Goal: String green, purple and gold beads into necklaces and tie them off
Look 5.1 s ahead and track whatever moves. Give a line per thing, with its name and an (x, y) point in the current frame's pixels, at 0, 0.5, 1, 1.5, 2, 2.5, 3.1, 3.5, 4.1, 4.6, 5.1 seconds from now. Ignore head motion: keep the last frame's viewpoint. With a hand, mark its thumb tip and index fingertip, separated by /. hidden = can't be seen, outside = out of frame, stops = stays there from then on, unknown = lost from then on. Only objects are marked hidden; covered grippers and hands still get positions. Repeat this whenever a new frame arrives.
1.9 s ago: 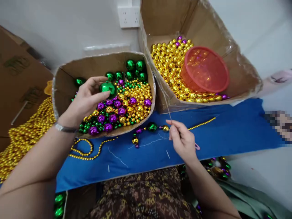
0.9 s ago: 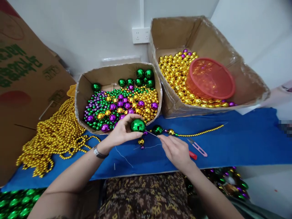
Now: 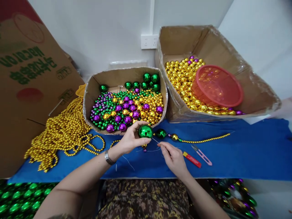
long beading needle: (155, 141) (156, 142) (156, 143) (154, 131) (155, 132) (152, 133) (150, 140) (151, 150) (169, 137) outside outside
large green bead: (146, 133) (147, 134) (147, 134) (160, 138) (160, 139) (158, 140) (153, 144) (156, 154) (165, 160) hidden hidden
small gold bead: hidden hidden hidden hidden (145, 120) (144, 124) (145, 135) (149, 150) hidden hidden hidden
left hand: (151, 141)/(148, 124) (151, 145)/(150, 125) (150, 144)/(149, 124) (146, 126)/(148, 121) (147, 121)/(148, 119) (144, 123)/(145, 122) (147, 137)/(144, 132) (147, 151)/(149, 150) (163, 166)/(167, 154) (163, 166)/(168, 165) (143, 146)/(148, 143)
right hand: (162, 146)/(157, 145) (162, 147)/(157, 147) (161, 147)/(156, 148) (166, 146)/(161, 146) (168, 148)/(163, 149) (165, 150)/(161, 150) (162, 155)/(158, 153) (165, 156)/(161, 153) (169, 157)/(161, 154) (242, 174)/(230, 170) (263, 157)/(253, 156)

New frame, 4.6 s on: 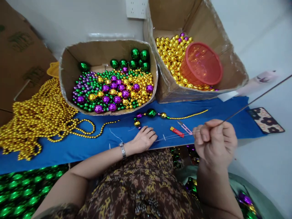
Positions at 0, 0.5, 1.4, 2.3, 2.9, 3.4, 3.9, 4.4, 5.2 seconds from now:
long beading needle: (255, 99) (261, 98) hidden (173, 101) (161, 107) (155, 111) (157, 113) (156, 113) (153, 114)
left hand: (153, 139)/(157, 138) (134, 125)/(139, 122) (84, 85)/(85, 84) (124, 90)/(123, 89) (127, 94)/(128, 87) (120, 101)/(120, 95) (126, 105)/(127, 100) (127, 104)/(127, 99) (131, 96)/(130, 91)
right hand: (217, 125)/(208, 126) (232, 113)/(225, 115) unknown

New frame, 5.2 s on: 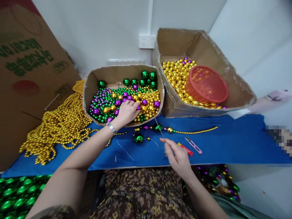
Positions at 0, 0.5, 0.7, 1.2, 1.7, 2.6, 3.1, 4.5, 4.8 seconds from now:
long beading needle: (160, 128) (150, 131) (151, 131) (151, 133) (152, 136) (153, 127) (153, 128) (146, 130) (146, 131)
large purple bead: (136, 108) (138, 116) (139, 118) (141, 121) (144, 127) (158, 134) (159, 135) (152, 137) (153, 138)
left hand: (140, 110)/(140, 105) (136, 114)/(140, 109) (136, 114)/(140, 111) (141, 121)/(143, 114) (147, 130)/(146, 122) (141, 118)/(144, 118) (141, 118)/(142, 120) (135, 118)/(140, 116) (138, 121)/(141, 119)
right hand: (165, 145)/(160, 139) (161, 146)/(156, 139) (162, 146)/(157, 140) (162, 146)/(156, 140) (160, 146)/(154, 142) (165, 144)/(160, 139) (165, 144)/(160, 140) (160, 145)/(155, 141) (161, 145)/(157, 141)

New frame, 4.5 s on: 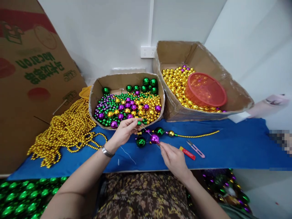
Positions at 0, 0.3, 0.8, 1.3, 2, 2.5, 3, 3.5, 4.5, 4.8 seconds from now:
long beading needle: (149, 133) (149, 134) (148, 134) (148, 139) (150, 129) (146, 131) (146, 132) (147, 136) (153, 137) (155, 135)
small green bead: (139, 123) (141, 126) (140, 126) (146, 137) (153, 133) (150, 135) (150, 136) (149, 137) (155, 138) (157, 138)
large gold bead: hidden hidden hidden hidden hidden (137, 120) (137, 124) (142, 130) (151, 132) (152, 132)
left hand: (138, 121)/(142, 119) (141, 124)/(143, 123) (140, 124)/(143, 123) (147, 136)/(147, 135) (139, 120)/(140, 121) (136, 119)/(138, 114) (139, 125)/(140, 117) (143, 133)/(144, 125) (127, 112)/(129, 109) (113, 106)/(114, 106)
right hand: (162, 147)/(158, 143) (163, 147)/(159, 144) (162, 148)/(158, 145) (157, 148)/(154, 150) (162, 146)/(158, 147) (162, 148)/(158, 149) (162, 148)/(158, 146) (160, 148)/(157, 149) (160, 146)/(156, 137) (163, 146)/(159, 136)

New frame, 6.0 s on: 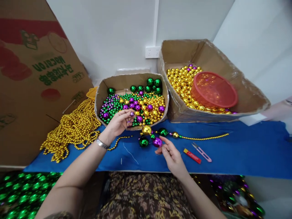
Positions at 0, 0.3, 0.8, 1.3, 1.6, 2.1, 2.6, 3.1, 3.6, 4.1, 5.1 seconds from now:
long beading needle: (150, 134) (152, 134) (152, 139) (163, 137) (170, 126) (249, 123) (274, 125) (206, 119) (181, 121) (168, 124) (161, 133)
large purple bead: (157, 142) (159, 143) (159, 145) (160, 150) (159, 149) (151, 147) (143, 145) (135, 143) stops
small green bead: (153, 137) (154, 137) (154, 141) hidden hidden hidden (144, 143) (142, 145) stops
large gold bead: (146, 131) (148, 130) (148, 135) (161, 146) (160, 146) (154, 144) (148, 142) stops
small purple bead: (132, 114) (138, 120) (142, 130) (155, 139) (163, 146) (158, 144) (154, 143) stops
large green bead: hidden hidden hidden hidden hidden hidden hidden (160, 87) (159, 90) (153, 95) (144, 122)
left hand: (132, 113)/(133, 111) (137, 118)/(140, 117) (143, 130)/(145, 125) (160, 135)/(161, 136) (162, 132)/(165, 125) (158, 154)/(156, 154) (140, 146)/(140, 143) (160, 95)/(159, 94) (162, 92)/(156, 88) (152, 89)/(153, 91) (146, 128)/(148, 114)
right hand: (163, 147)/(159, 137) (164, 146)/(161, 137) (165, 149)/(161, 138) (169, 148)/(164, 138) (169, 141)/(164, 142) (231, 133)/(225, 135) (252, 132)/(245, 134) (199, 130)/(194, 131) (182, 132)/(176, 134) (173, 135)/(168, 134) (174, 146)/(168, 142)

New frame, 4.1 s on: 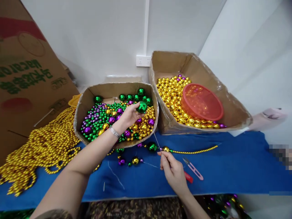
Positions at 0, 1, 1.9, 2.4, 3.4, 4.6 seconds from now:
long beading needle: (157, 141) (149, 153) (152, 161) (150, 163) (149, 149) (151, 154)
large green bead: (142, 108) (130, 144) (140, 153) (148, 164) (156, 158) (157, 171)
left hand: (141, 102)/(142, 104) (131, 150)/(135, 132) (141, 160)/(141, 142) (143, 161)/(145, 147) (140, 138)/(140, 135) (145, 155)/(148, 151)
right hand: (162, 156)/(157, 153) (164, 170)/(157, 164) (162, 170)/(158, 166) (160, 172)/(155, 168) (165, 168)/(161, 167) (158, 165)/(153, 162)

